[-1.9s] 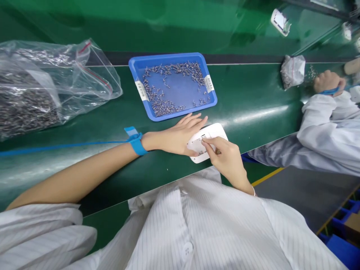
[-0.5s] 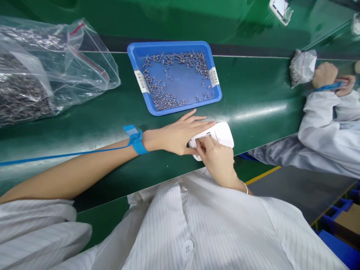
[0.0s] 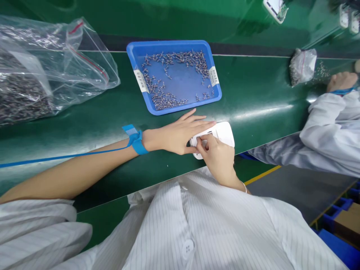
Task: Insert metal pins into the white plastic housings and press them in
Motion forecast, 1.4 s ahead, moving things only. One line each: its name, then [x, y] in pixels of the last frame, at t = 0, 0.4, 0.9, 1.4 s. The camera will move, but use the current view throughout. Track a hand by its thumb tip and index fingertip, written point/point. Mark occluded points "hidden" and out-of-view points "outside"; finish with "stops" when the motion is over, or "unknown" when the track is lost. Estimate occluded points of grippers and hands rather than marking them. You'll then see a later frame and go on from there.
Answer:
white plastic housing: [213, 139] [212, 141] [207, 144] [206, 144]
right hand: [199, 139]/[201, 141] [224, 133]/[220, 140] [245, 100]/[233, 133] [241, 98]/[230, 130]

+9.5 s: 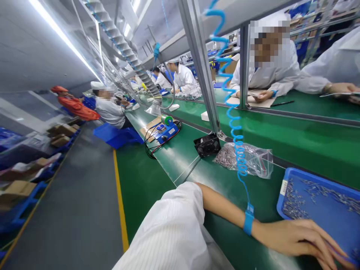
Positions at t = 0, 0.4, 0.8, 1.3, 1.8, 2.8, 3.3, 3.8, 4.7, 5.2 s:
left hand: [324, 259]/[315, 260] [327, 264]/outside [329, 257]/[333, 266] [327, 254]/[339, 259] outside outside outside outside outside outside

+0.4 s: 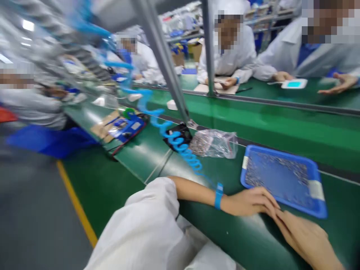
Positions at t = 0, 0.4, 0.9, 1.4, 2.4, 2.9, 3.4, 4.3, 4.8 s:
white plastic housing: hidden hidden outside outside [295, 233] [294, 228] [293, 228] [284, 232] [271, 229]
yellow-handled pressing tool: hidden hidden hidden hidden hidden hidden hidden [308, 251] [278, 221]
left hand: [274, 214]/[271, 223] [275, 209]/[277, 214] [274, 207]/[281, 207] [275, 232]/[289, 239] [281, 254]/[291, 216] [275, 250]/[293, 217] [276, 252]/[295, 218] [273, 228]/[285, 218] [271, 231]/[285, 220]
right hand: [277, 216]/[275, 217] [282, 214]/[276, 208] [283, 213]/[280, 208] outside [282, 242]/[275, 239] [273, 230]/[273, 238] [272, 228]/[272, 232] outside [343, 221]/[281, 216]

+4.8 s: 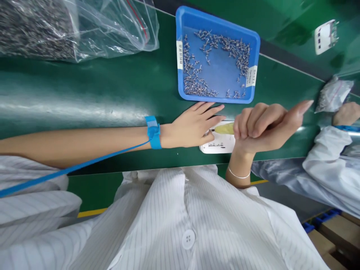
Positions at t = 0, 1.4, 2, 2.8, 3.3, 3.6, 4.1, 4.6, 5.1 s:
white plastic housing: [218, 140] [271, 168] hidden hidden hidden hidden hidden hidden hidden
yellow-handled pressing tool: [226, 129] [252, 147] [262, 130] [276, 105] stops
left hand: [211, 134]/[223, 119] [219, 139]/[233, 117] unknown
right hand: [305, 102]/[228, 121] [235, 154]/[228, 155] [228, 93]/[229, 93] [229, 88]/[226, 86] [210, 112]/[205, 113] [207, 113]/[208, 115] [207, 111]/[207, 113] [212, 110]/[207, 111] [212, 110]/[208, 111]

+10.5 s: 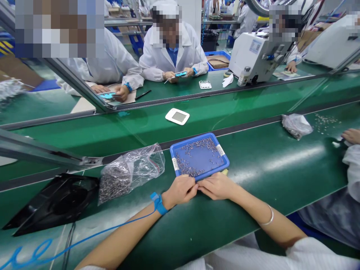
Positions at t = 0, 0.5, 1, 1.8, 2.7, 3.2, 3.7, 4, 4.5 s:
white plastic housing: hidden hidden hidden hidden [310, 154] [310, 154] [275, 165] [223, 198] [218, 202]
left hand: [196, 185]/[192, 192] [196, 185]/[192, 192] [196, 185]/[192, 191] [197, 185]/[192, 192] [197, 185]/[192, 192] [193, 191]/[189, 195] [214, 204]/[209, 202] [219, 210]/[219, 182] [218, 218]/[222, 184]
right hand: [199, 188]/[201, 188] [199, 189]/[201, 188] [200, 188]/[200, 187] [200, 188]/[201, 187] [200, 188]/[201, 187] [212, 182]/[210, 180] [273, 178]/[272, 174] [220, 206]/[218, 204] [214, 208]/[218, 210]

